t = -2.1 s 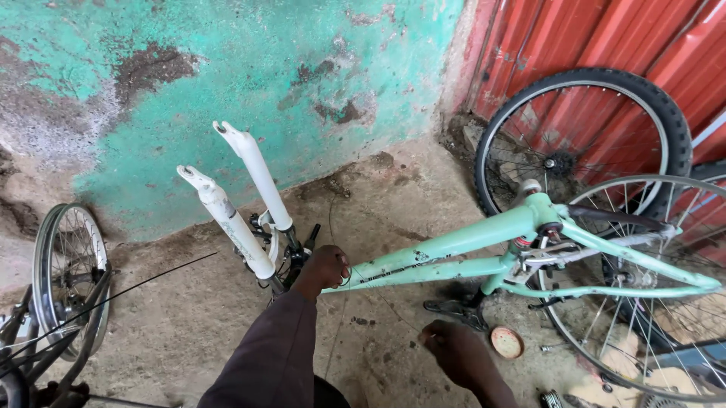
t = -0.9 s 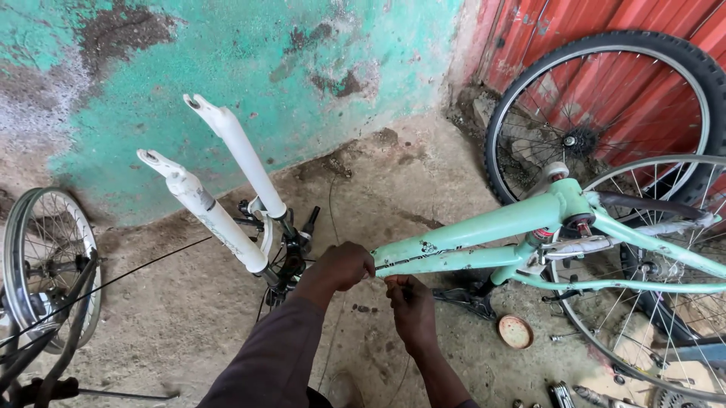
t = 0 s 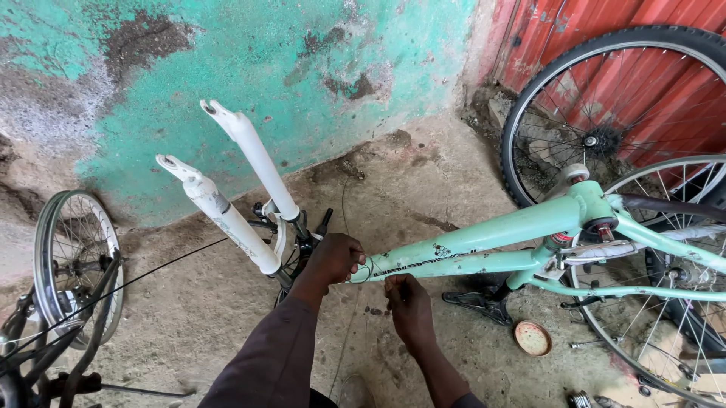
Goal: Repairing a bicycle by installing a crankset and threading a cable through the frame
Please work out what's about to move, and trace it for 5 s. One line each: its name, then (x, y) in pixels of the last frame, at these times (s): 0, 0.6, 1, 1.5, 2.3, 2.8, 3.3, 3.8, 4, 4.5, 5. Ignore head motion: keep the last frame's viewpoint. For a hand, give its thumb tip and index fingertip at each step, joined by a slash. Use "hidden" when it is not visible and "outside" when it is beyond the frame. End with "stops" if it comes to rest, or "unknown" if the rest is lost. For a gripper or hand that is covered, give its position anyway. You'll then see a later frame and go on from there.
thin steel bicycle cable: (372, 271) (372, 272) (375, 258) (367, 273) (371, 246) (373, 266) (390, 242) (377, 256) (375, 255) (371, 252) (380, 258)
left hand: (358, 259)/(360, 266) (364, 254)/(366, 269) (362, 248)/(356, 252) (337, 237)/(345, 237) (354, 237)/(357, 240) (366, 254)/(369, 257) (345, 231)/(350, 237) (361, 248)/(368, 251) (358, 244)/(362, 246) (364, 252)/(367, 235) (367, 256)/(373, 252)
right hand: (388, 287)/(384, 287) (394, 259)/(393, 264) (413, 259)/(412, 262) (436, 325)/(433, 355) (388, 285)/(385, 280) (386, 251)/(389, 248) (496, 293)/(498, 315) (398, 263)/(409, 243) (390, 259)/(392, 252) (381, 255)/(378, 241) (406, 245)/(413, 258)

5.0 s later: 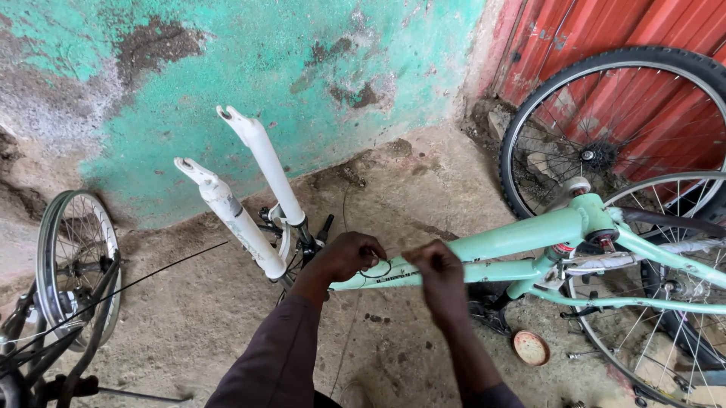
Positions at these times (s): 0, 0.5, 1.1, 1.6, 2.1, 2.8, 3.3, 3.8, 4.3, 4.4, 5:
thin steel bicycle cable: (389, 265) (380, 252) (375, 260) (376, 261) (355, 271) (363, 276) (355, 283) (370, 278) (370, 274) (375, 272) (386, 270)
left hand: (375, 263)/(381, 259) (370, 259)/(376, 247) (371, 263)/(368, 258) (370, 252)/(365, 252) (357, 257)/(346, 264) (340, 247)/(343, 248) (336, 270)/(333, 271) (358, 261)/(358, 266) (368, 255)/(369, 261) (372, 258)/(374, 265) (367, 252)/(355, 257)
right hand: (416, 253)/(424, 266) (556, 302)/(559, 348) (400, 257)/(388, 267) (384, 253)/(393, 261) (349, 285)/(352, 276) (414, 388)/(409, 393) outside (376, 313)/(374, 319) (369, 293)/(361, 293) (372, 285)/(364, 285) (433, 303)/(423, 298)

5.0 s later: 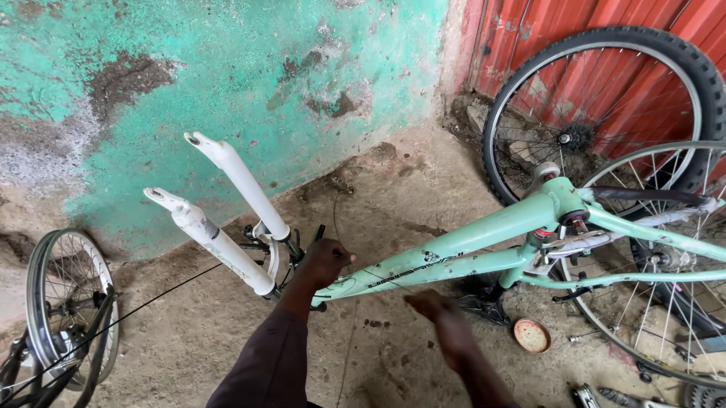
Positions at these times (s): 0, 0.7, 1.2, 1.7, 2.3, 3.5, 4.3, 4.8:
thin steel bicycle cable: (372, 274) (365, 273) (360, 278) (362, 276) (374, 260) (353, 274) (382, 265) (376, 259)
left hand: (353, 259)/(342, 264) (350, 254)/(347, 269) (346, 244)/(351, 256) (360, 262)/(361, 277) (348, 243)/(343, 252) (347, 250)/(348, 252) (365, 261)/(354, 268) (344, 245)/(344, 258)
right hand: (421, 303)/(411, 299) (449, 331)/(452, 320) (370, 313)/(364, 304) (370, 280)/(380, 260) (483, 339)/(486, 341) (349, 297)/(339, 297) (446, 281)/(434, 285) (496, 374)/(489, 361)

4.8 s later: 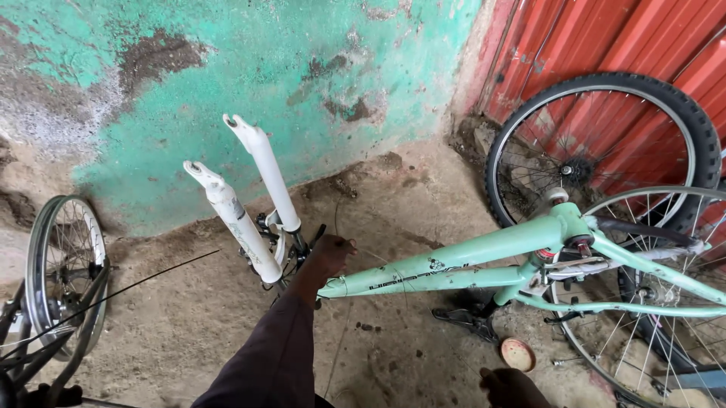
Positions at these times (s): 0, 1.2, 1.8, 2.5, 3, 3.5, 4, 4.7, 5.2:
thin steel bicycle cable: (383, 263) (370, 262) (402, 273) (382, 271) (386, 284) (362, 273) (379, 260) (363, 263) (399, 281)
left hand: (356, 245)/(355, 258) (358, 248)/(365, 259) (375, 269)/(360, 274) (377, 272)/(376, 274) (375, 265)/(374, 265) (366, 251)/(366, 252) (362, 247)/(362, 251) (350, 242)/(351, 243) (375, 255)/(376, 256)
right hand: (488, 388)/(482, 375) (377, 267)/(381, 260) (518, 311)/(507, 330) (425, 306)/(437, 285) (399, 300)/(387, 309) (377, 279)/(381, 280) (387, 281)/(384, 282) (399, 276)/(385, 284) (580, 326)/(568, 333)

